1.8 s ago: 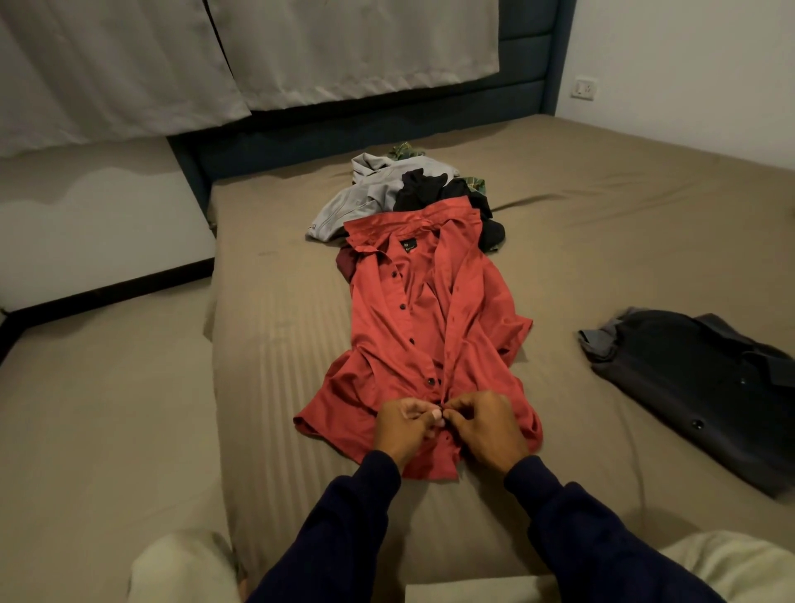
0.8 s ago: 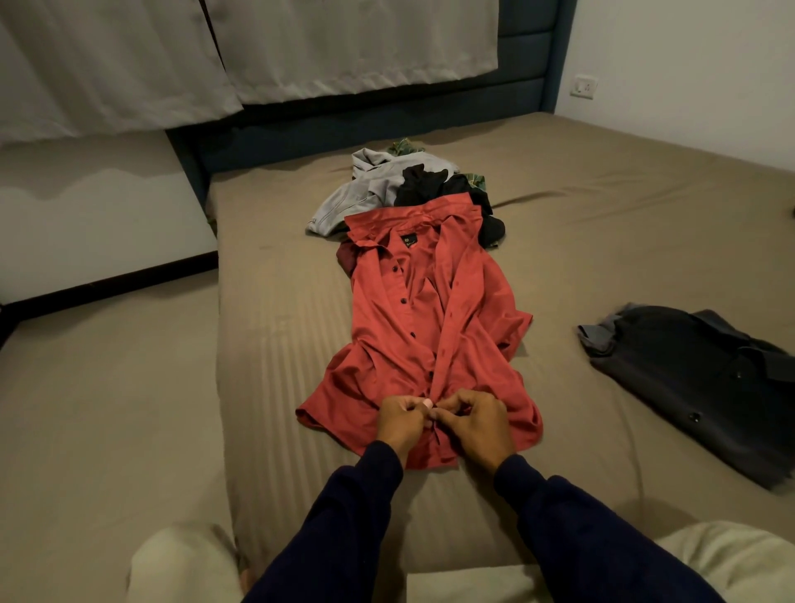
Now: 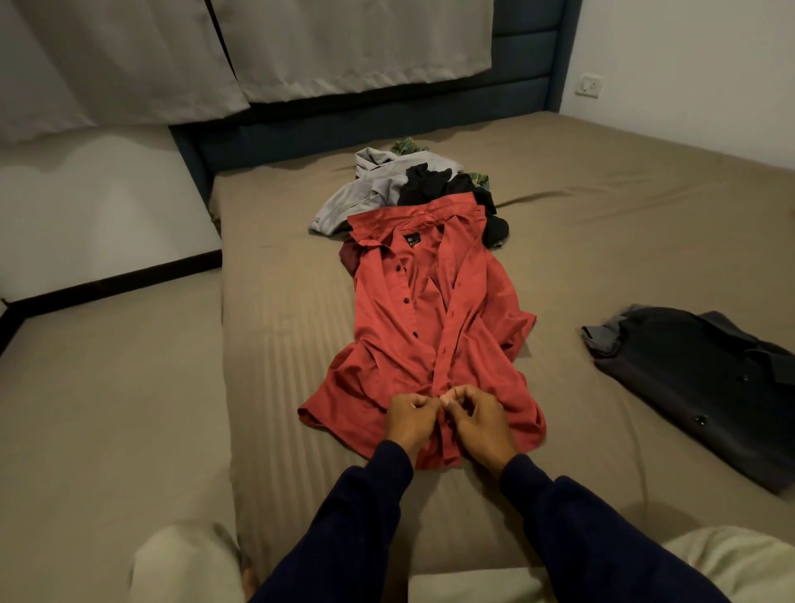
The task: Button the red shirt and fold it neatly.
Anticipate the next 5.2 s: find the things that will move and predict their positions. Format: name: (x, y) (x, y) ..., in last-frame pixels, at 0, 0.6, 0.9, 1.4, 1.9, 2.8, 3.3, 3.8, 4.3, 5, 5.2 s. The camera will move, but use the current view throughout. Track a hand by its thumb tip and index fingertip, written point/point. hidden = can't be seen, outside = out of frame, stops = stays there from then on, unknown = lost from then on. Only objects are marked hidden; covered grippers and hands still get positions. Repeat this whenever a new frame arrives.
left hand: (435, 401)/(435, 416) (442, 410)/(443, 416) (433, 377)/(427, 390) (443, 375)/(436, 380) (435, 367)/(440, 367) (437, 369)/(440, 372) (436, 367)/(439, 371) (442, 363)/(443, 373) (441, 368)/(438, 376) (439, 363)/(440, 376) (437, 371)/(442, 380)
right hand: (446, 399)/(443, 406) (453, 402)/(453, 417) (437, 360)/(456, 356) (458, 364)/(456, 368) (446, 367)/(442, 363) (447, 360)/(449, 371) (450, 371)/(447, 369) (440, 388)/(438, 386) (440, 391)/(444, 396) (440, 376)/(438, 369) (442, 371)/(437, 371)

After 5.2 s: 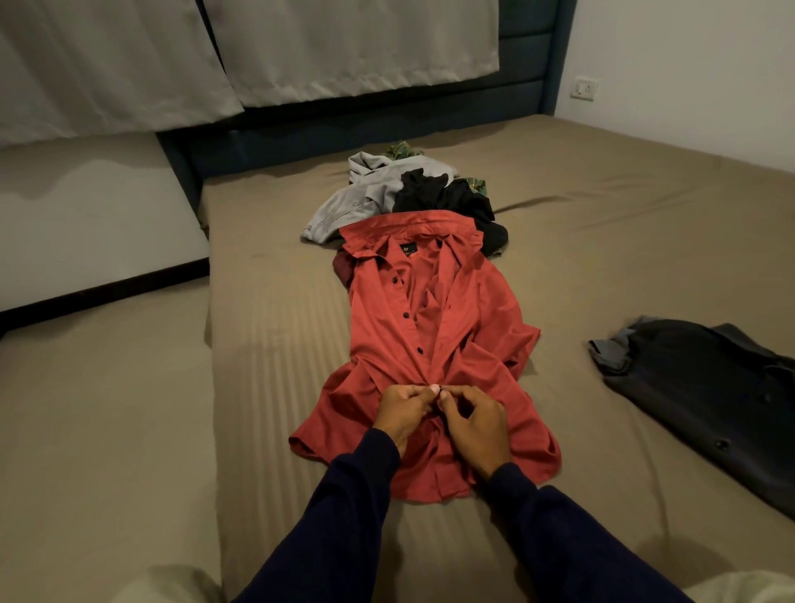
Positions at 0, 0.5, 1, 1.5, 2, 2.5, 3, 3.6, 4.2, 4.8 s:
left hand: (438, 392)/(443, 401) (418, 343)/(412, 345) (408, 355)/(407, 358) (434, 327)/(436, 330) (419, 334)/(424, 339) (424, 341)/(427, 345) (422, 352)/(425, 368) (420, 316)/(423, 326) (418, 318)/(414, 333) (411, 316)/(416, 323)
right hand: (444, 393)/(438, 393) (430, 349)/(454, 341) (452, 369)/(463, 375) (448, 322)/(447, 330) (431, 324)/(433, 331) (434, 351)/(428, 343) (429, 363)/(431, 357) (434, 312)/(446, 309) (436, 299)/(442, 310) (420, 305)/(417, 321)

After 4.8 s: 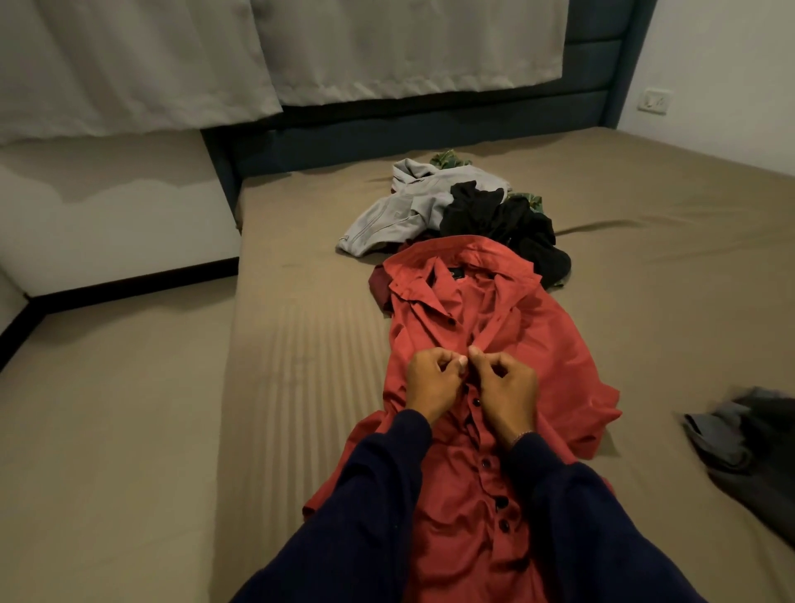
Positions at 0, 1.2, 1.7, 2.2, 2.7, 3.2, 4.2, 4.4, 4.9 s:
red button-up shirt: (475, 416) (470, 407) (470, 422) (472, 424) (480, 419) (482, 413) (497, 439) (500, 448) (499, 452)
left hand: (461, 360)/(466, 370) (459, 380)/(467, 384) (468, 386)/(467, 388) (460, 379)/(463, 400) (453, 350)/(457, 362) (460, 337)/(459, 341) (497, 370)/(505, 374) (499, 382)/(499, 385) (491, 385)/(505, 401)
right hand: (474, 349)/(469, 368) (471, 394)/(466, 387) (468, 398)/(468, 387) (471, 395)/(466, 389) (477, 326)/(492, 342) (490, 331)/(500, 344) (512, 382)/(506, 374) (518, 393)/(504, 383) (513, 398)/(511, 400)

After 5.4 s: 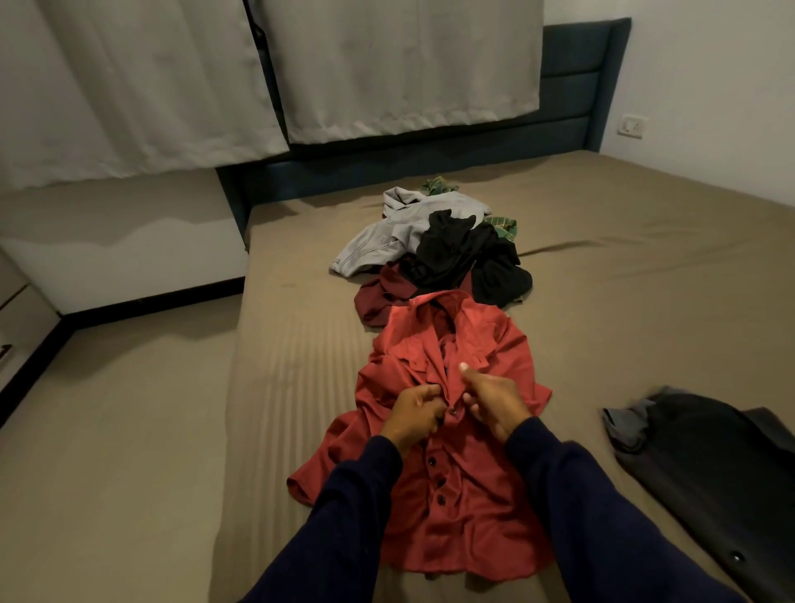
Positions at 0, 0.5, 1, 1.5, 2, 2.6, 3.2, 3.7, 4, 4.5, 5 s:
red button-up shirt: (439, 435) (445, 428) (446, 426) (446, 429) (439, 433) (437, 437) (438, 437) (441, 438) (442, 437) (439, 423) (441, 418)
left hand: (436, 405)/(443, 400) (447, 380)/(447, 390) (450, 360)/(450, 372) (452, 356)/(457, 367) (446, 355)/(443, 368) (435, 363)/(441, 370) (441, 365)/(447, 375) (432, 380)/(437, 377) (430, 386)/(424, 366) (434, 331)/(429, 331) (445, 306)/(442, 305)
right hand: (459, 366)/(464, 381) (472, 364)/(479, 386) (456, 345)/(465, 368) (463, 344)/(466, 368) (460, 351)/(465, 375) (456, 368)/(447, 370) (449, 377)/(447, 369) (470, 378)/(477, 370) (487, 371)/(488, 366) (465, 330)/(465, 322) (472, 318)/(460, 311)

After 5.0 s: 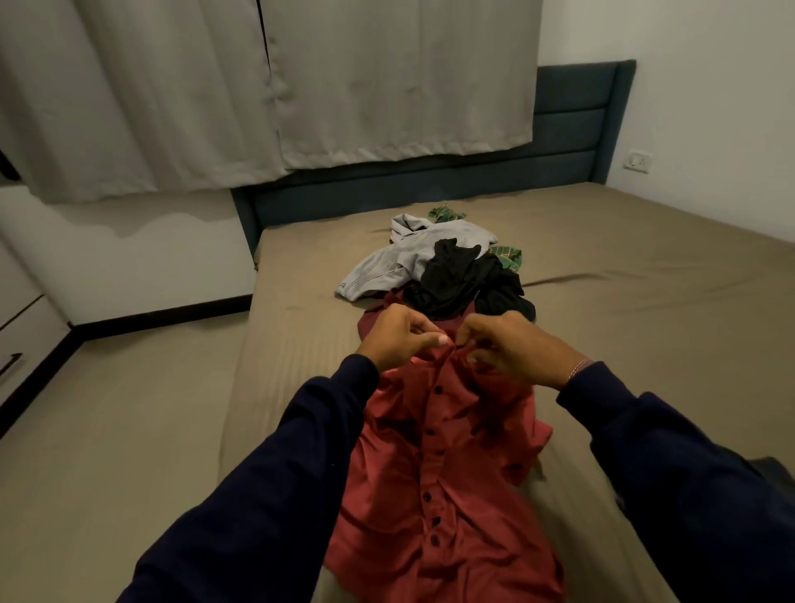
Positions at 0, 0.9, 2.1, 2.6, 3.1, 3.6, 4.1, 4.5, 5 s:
red button-up shirt: (436, 455) (433, 469) (431, 472) (431, 473) (433, 473) (434, 478) (431, 481) (436, 486) (444, 490)
left hand: (444, 340)/(441, 339) (448, 347)/(451, 350) (444, 373)/(446, 349) (440, 379)/(443, 355) (445, 380)/(443, 362) (445, 391)/(443, 382) (440, 400)/(435, 385) (434, 399)/(413, 403) (414, 412)/(397, 431)
right hand: (470, 354)/(459, 347) (443, 367)/(455, 340) (455, 365)/(473, 346) (451, 372)/(469, 349) (457, 370)/(477, 351) (455, 384)/(465, 363) (449, 394)/(452, 364) (469, 386)/(495, 394) (468, 420)/(474, 437)

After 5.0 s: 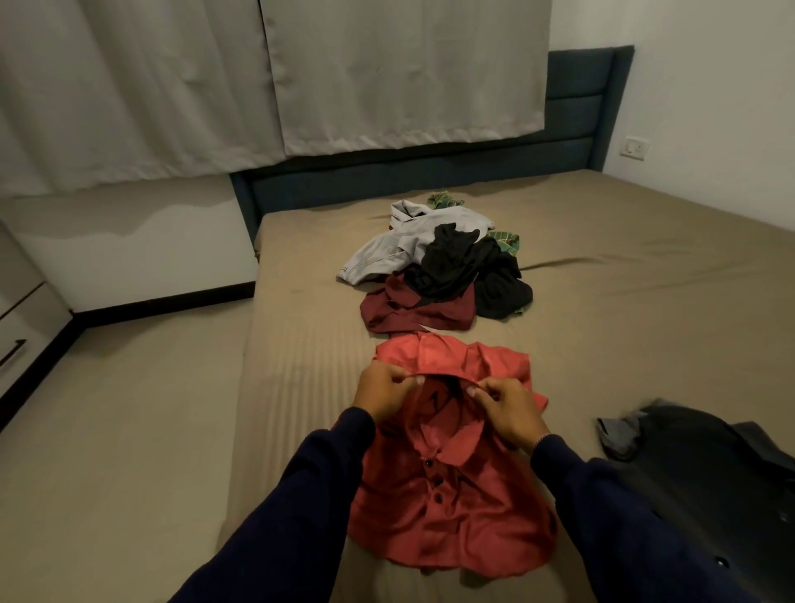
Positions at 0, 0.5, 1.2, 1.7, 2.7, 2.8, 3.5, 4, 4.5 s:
red button-up shirt: (447, 454) (437, 455) (444, 460) (443, 457) (438, 461) (440, 461) (437, 450) (433, 350) (436, 231)
left hand: (418, 383)/(402, 400) (408, 362)/(411, 367) (409, 394)/(417, 384) (393, 367)/(410, 360) (377, 376)/(393, 379) (383, 416)/(403, 389) (392, 362)/(381, 378) (333, 215)/(314, 212) (310, 89)/(268, 51)
right hand: (469, 390)/(475, 406) (484, 358)/(461, 371) (473, 407)/(472, 420) (487, 384)/(476, 372) (484, 397)/(468, 356) (481, 425)/(468, 367) (488, 357)/(483, 367) (531, 210)/(548, 206) outside

